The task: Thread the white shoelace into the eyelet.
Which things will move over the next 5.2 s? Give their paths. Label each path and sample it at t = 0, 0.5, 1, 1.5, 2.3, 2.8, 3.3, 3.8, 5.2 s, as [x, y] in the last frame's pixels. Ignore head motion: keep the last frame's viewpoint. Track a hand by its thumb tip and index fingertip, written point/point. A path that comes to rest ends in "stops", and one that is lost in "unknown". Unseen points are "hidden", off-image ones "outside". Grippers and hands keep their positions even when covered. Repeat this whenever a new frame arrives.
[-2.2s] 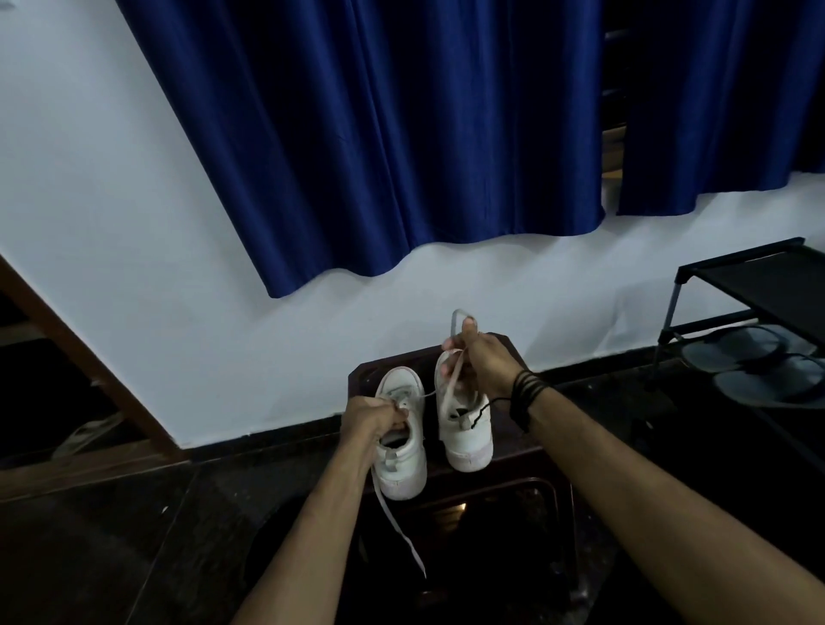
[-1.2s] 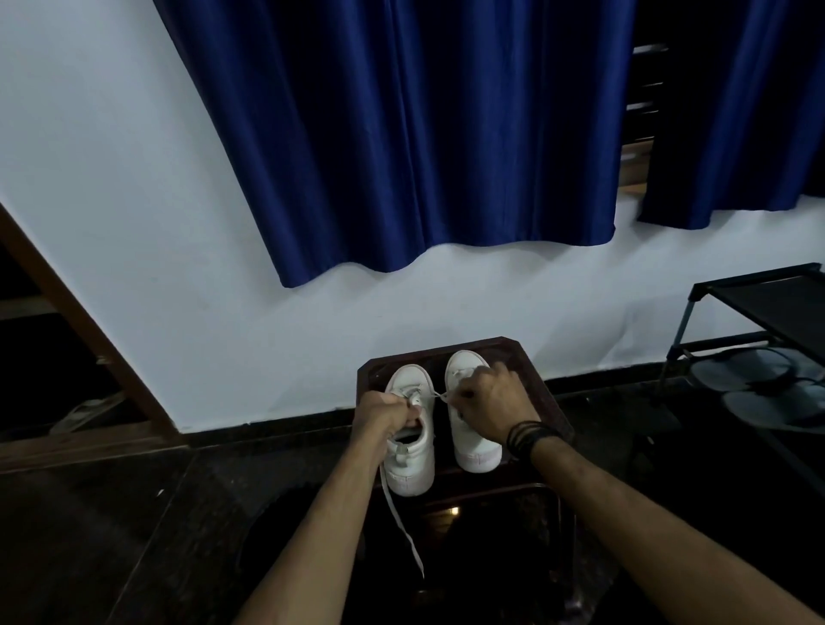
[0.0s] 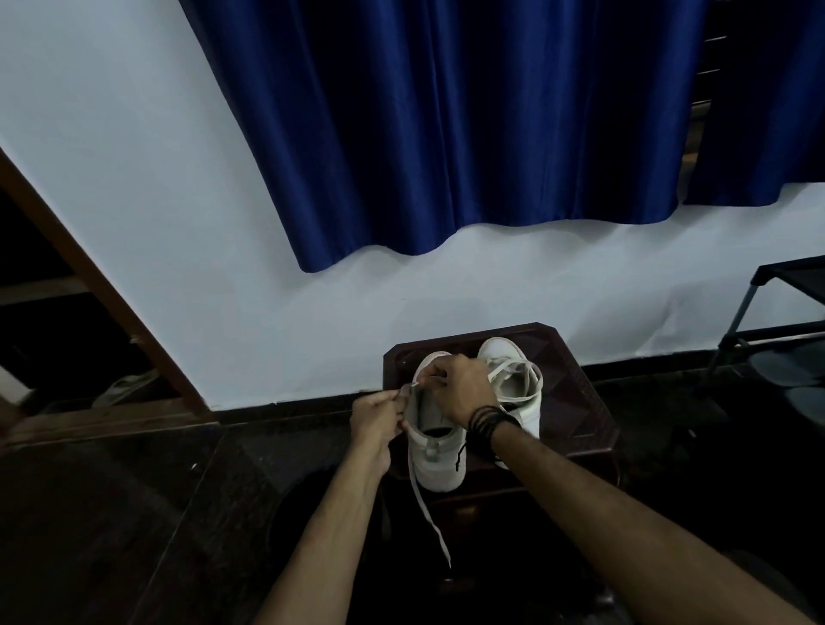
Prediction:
white shoelace: [416, 389] [410, 393] [407, 393] [405, 393] [401, 412] [384, 405] [410, 412] [400, 410] [434, 377]
left hand: [408, 396]/[410, 394] [410, 397]/[409, 394] [397, 389]/[406, 396] [397, 398]/[404, 393] [374, 411]/[380, 400] [319, 434]/[324, 434] [403, 412]/[409, 406] [400, 429]/[397, 437] [440, 333]/[455, 345]
right hand: [427, 384]/[417, 388] [425, 383]/[420, 385] [415, 381]/[415, 384] [398, 394]/[401, 373] [397, 420]/[412, 391] [399, 421]/[416, 391] [400, 422]/[413, 389] [407, 422]/[423, 416] [438, 352]/[444, 372]

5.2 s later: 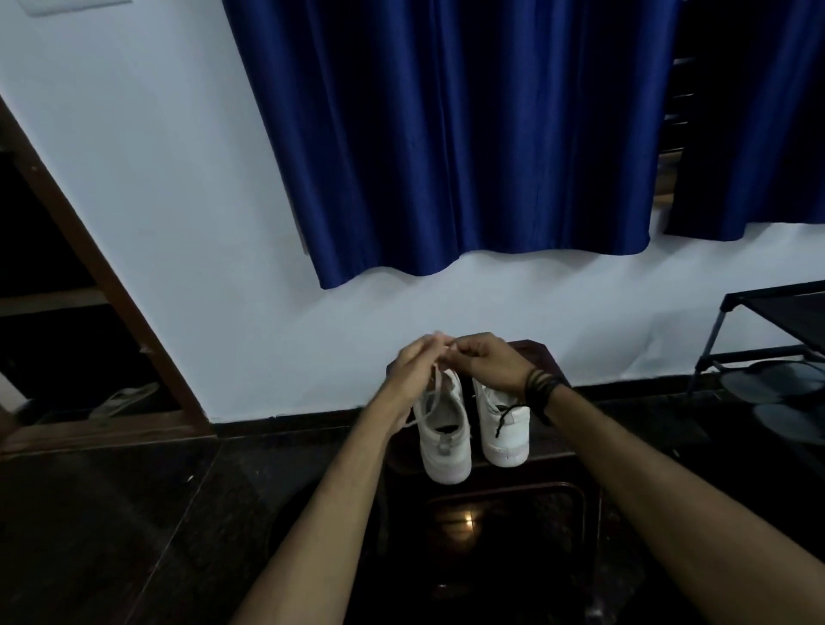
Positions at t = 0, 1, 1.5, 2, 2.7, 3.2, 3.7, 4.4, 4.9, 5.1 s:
white shoelace: [437, 375] [438, 386] [449, 386] [453, 388] [456, 389] [456, 389] [456, 389] [457, 390] [460, 393] [456, 387]
left hand: [443, 337]/[456, 348] [424, 380]/[424, 392] [443, 383]/[439, 389] [437, 386]/[441, 382] [446, 393]/[444, 389] [448, 394]/[447, 388] [448, 394]/[447, 391] [447, 392]/[447, 397] [447, 391]/[449, 394] [445, 384]/[443, 389]
right hand: [441, 353]/[446, 371] [442, 400]/[461, 395] [469, 388]/[468, 401] [474, 399]/[465, 395] [470, 400]/[461, 398] [476, 394]/[465, 393] [477, 395]/[465, 393] [477, 399]/[464, 397] [457, 396]/[457, 393] [468, 387]/[461, 395]

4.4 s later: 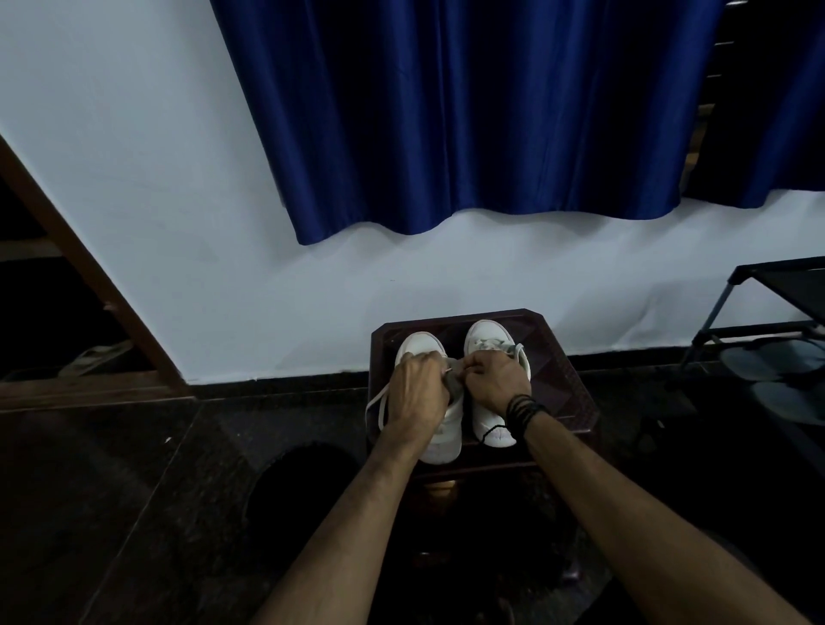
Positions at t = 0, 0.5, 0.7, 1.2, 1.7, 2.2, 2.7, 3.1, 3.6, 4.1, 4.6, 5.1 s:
white shoelace: [449, 365] [451, 368] [447, 361] [445, 364] [459, 358] [470, 352] [460, 363] [460, 355] [447, 355] [425, 360] [421, 361] [441, 370]
left hand: [437, 367]/[437, 372] [437, 365]/[439, 368] [435, 358]/[433, 363] [439, 365]/[441, 370] [429, 388]/[440, 377] [428, 386]/[429, 367] [420, 386]/[416, 372] [418, 387]/[409, 373] [419, 387]/[411, 372] [393, 335]/[389, 356] [349, 373]/[333, 365] [438, 369]/[419, 380]
right hand: [470, 375]/[455, 372] [448, 372]/[448, 368] [461, 362]/[453, 370] [453, 358]/[457, 362] [482, 343]/[478, 330] [565, 294]/[547, 288] [488, 355]/[474, 340] [491, 337]/[477, 339] [474, 337]/[469, 344] [454, 362]/[452, 365] [450, 357]/[458, 364] [462, 349]/[467, 361]

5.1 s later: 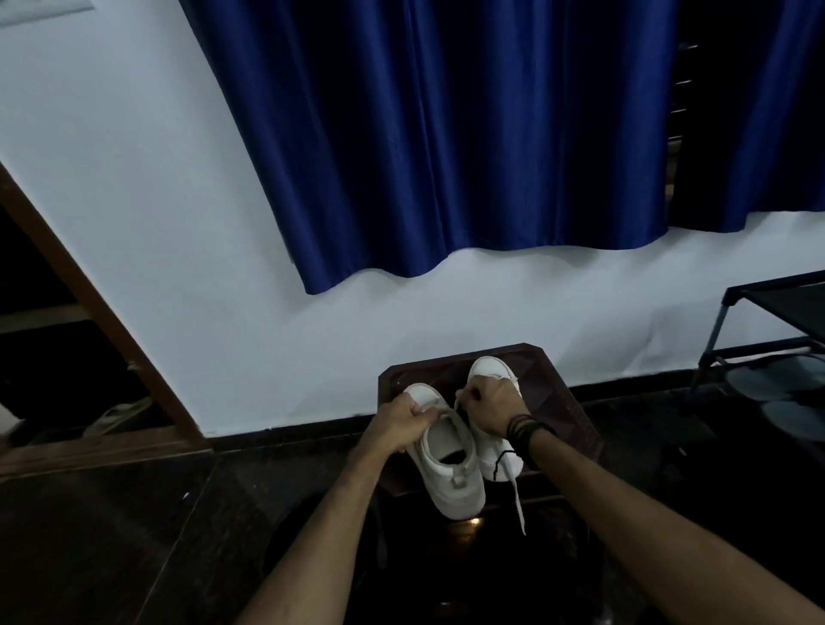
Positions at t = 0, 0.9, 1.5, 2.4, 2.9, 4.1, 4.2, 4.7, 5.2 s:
white shoelace: [442, 410] [437, 410] [428, 403] [417, 405] [417, 409] [426, 405] stops
left hand: [440, 409]/[422, 421] [426, 418]/[432, 409] [416, 426]/[431, 398] [411, 430]/[423, 399] [421, 423]/[420, 391] [415, 413]/[418, 414] [416, 414]/[416, 412] [416, 406]/[422, 400] [415, 408]/[417, 399]
right hand: [460, 388]/[467, 399] [449, 416]/[445, 405] [440, 401]/[434, 398] [427, 408]/[429, 380] [435, 426]/[422, 394] [430, 401]/[426, 408] [427, 400]/[425, 408] [431, 405]/[429, 409] [438, 405]/[435, 388]

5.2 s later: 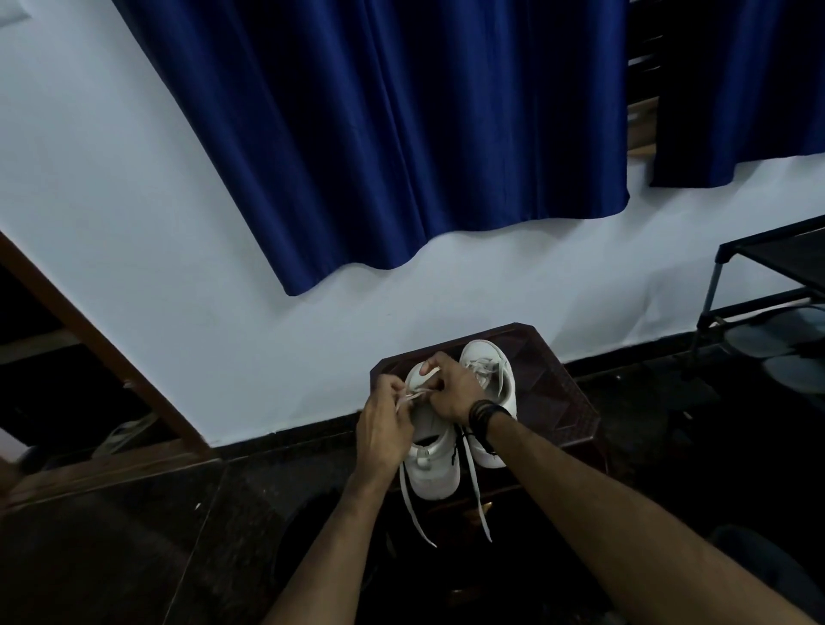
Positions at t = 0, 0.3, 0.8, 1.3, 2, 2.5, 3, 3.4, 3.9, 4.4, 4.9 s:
white shoelace: [416, 390] [418, 390] [421, 385] [408, 396] [405, 392] [409, 400] [392, 392] [399, 384] [407, 392] [413, 392] [416, 393]
left hand: [404, 400]/[404, 390] [408, 398]/[416, 395] [407, 406]/[414, 392] [411, 403]/[403, 420] [390, 375]/[378, 395] [391, 379]/[376, 401] [351, 384]/[367, 401] [395, 393]/[381, 375] [416, 397]/[405, 388] [408, 401]/[412, 408] [400, 415]/[410, 406]
right hand: [427, 395]/[422, 377] [424, 392]/[425, 371] [433, 383]/[431, 370] [414, 393]/[415, 392] [407, 408]/[401, 390] [403, 414]/[404, 391] [409, 397]/[414, 404] [408, 393]/[414, 401] [408, 394]/[407, 396] [409, 392]/[409, 398] [420, 388]/[415, 401]

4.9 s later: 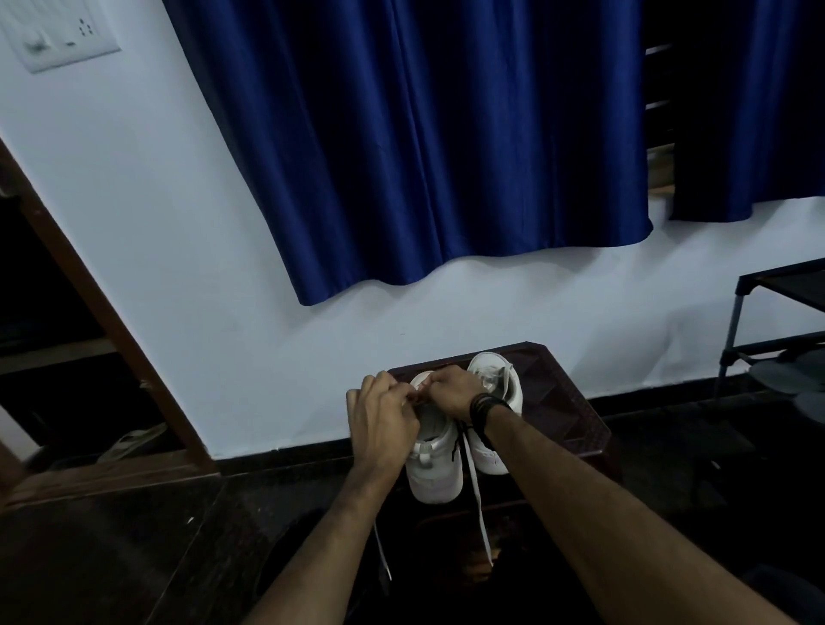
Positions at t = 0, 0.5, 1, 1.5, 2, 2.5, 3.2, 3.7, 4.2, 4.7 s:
white shoelace: [420, 390] [421, 389] [420, 392] [417, 394] [413, 391] [411, 393] [414, 389] [417, 394] [389, 381] [418, 392]
left hand: [402, 411]/[413, 401] [403, 401]/[411, 393] [406, 394]/[414, 397] [411, 396]/[418, 397] [398, 389]/[400, 387] [398, 397]/[391, 382] [407, 410]/[398, 391] [411, 407]/[416, 398] [375, 304]/[370, 303] [399, 404]/[389, 383]
right hand: [425, 387]/[418, 399] [426, 390]/[422, 398] [423, 389]/[429, 370] [432, 386]/[434, 365] [426, 385]/[433, 366] [421, 393]/[425, 377] [417, 398]/[418, 384] [421, 388]/[426, 395] stops

